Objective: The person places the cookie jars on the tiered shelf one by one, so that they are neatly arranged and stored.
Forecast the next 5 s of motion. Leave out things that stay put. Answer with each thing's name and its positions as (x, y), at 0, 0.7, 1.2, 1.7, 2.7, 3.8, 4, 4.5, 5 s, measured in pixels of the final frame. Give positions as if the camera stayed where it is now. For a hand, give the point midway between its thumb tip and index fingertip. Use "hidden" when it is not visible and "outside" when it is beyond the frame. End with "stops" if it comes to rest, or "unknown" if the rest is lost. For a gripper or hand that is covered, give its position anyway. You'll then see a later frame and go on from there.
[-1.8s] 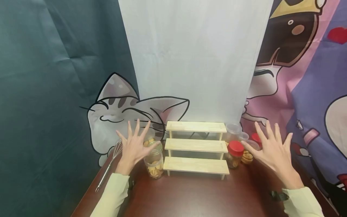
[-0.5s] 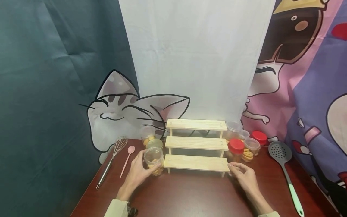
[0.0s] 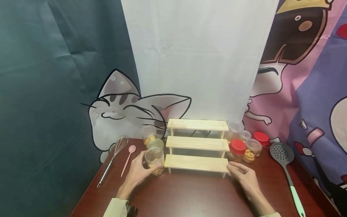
large clear jar of pale cookies: (155, 162) (162, 151) (187, 140) (202, 132) (216, 120) (219, 116) stops
left hand: (155, 159) (162, 147) (190, 135) (204, 126) (218, 114) (216, 123) (216, 123) (214, 121) (198, 127)

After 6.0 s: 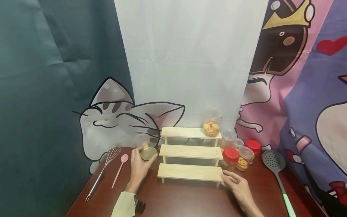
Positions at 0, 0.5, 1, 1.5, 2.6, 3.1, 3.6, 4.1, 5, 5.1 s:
gold-lidded glass cookie jar: (149, 157) (149, 158) (149, 159) (148, 155) (168, 134) (179, 129) (185, 128) (189, 126) stops
left hand: (149, 152) (149, 156) (148, 159) (147, 154) (167, 130) (179, 125) (185, 124) (188, 126) (185, 128) (180, 128)

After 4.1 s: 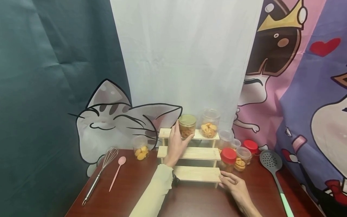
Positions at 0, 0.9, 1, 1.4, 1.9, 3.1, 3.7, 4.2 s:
clear jar of yellow cookies: (141, 148) (141, 148) (141, 148) (141, 148) (141, 148) (142, 134) (151, 124) (163, 122)
left hand: (185, 127) (183, 129) (178, 129) (148, 130) (139, 142) (142, 135) (151, 124) (164, 123)

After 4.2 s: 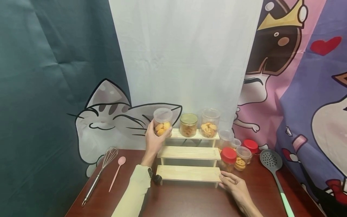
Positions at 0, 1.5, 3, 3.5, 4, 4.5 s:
red-lidded cookie jar: (228, 160) (228, 160) (228, 160) (228, 160) (231, 152) (214, 140)
left hand: (163, 123) (164, 132) (159, 168) stops
right hand: (221, 175) (221, 175) (229, 154) (229, 153) (234, 143) (216, 132)

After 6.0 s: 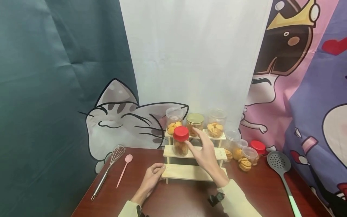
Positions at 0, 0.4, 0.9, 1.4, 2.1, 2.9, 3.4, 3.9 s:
small clear jar of swirl cookies: (247, 159) (247, 159) (247, 159) (248, 159) (247, 158) (236, 144) (215, 141) (201, 142)
right hand: (189, 135) (218, 142) (254, 150) (252, 155) (250, 154) (240, 137) (219, 135) (205, 134)

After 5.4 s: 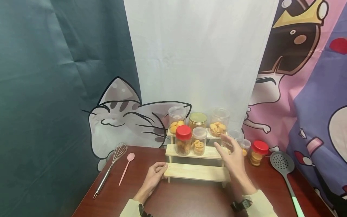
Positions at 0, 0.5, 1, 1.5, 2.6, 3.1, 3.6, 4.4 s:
red-lidded cookie jar: (258, 153) (258, 153) (258, 153) (259, 153) (264, 155) (254, 150) (234, 145) (215, 143)
right hand: (219, 140) (251, 143) (268, 145) (265, 145) (268, 148) (259, 143) (237, 138) (217, 135)

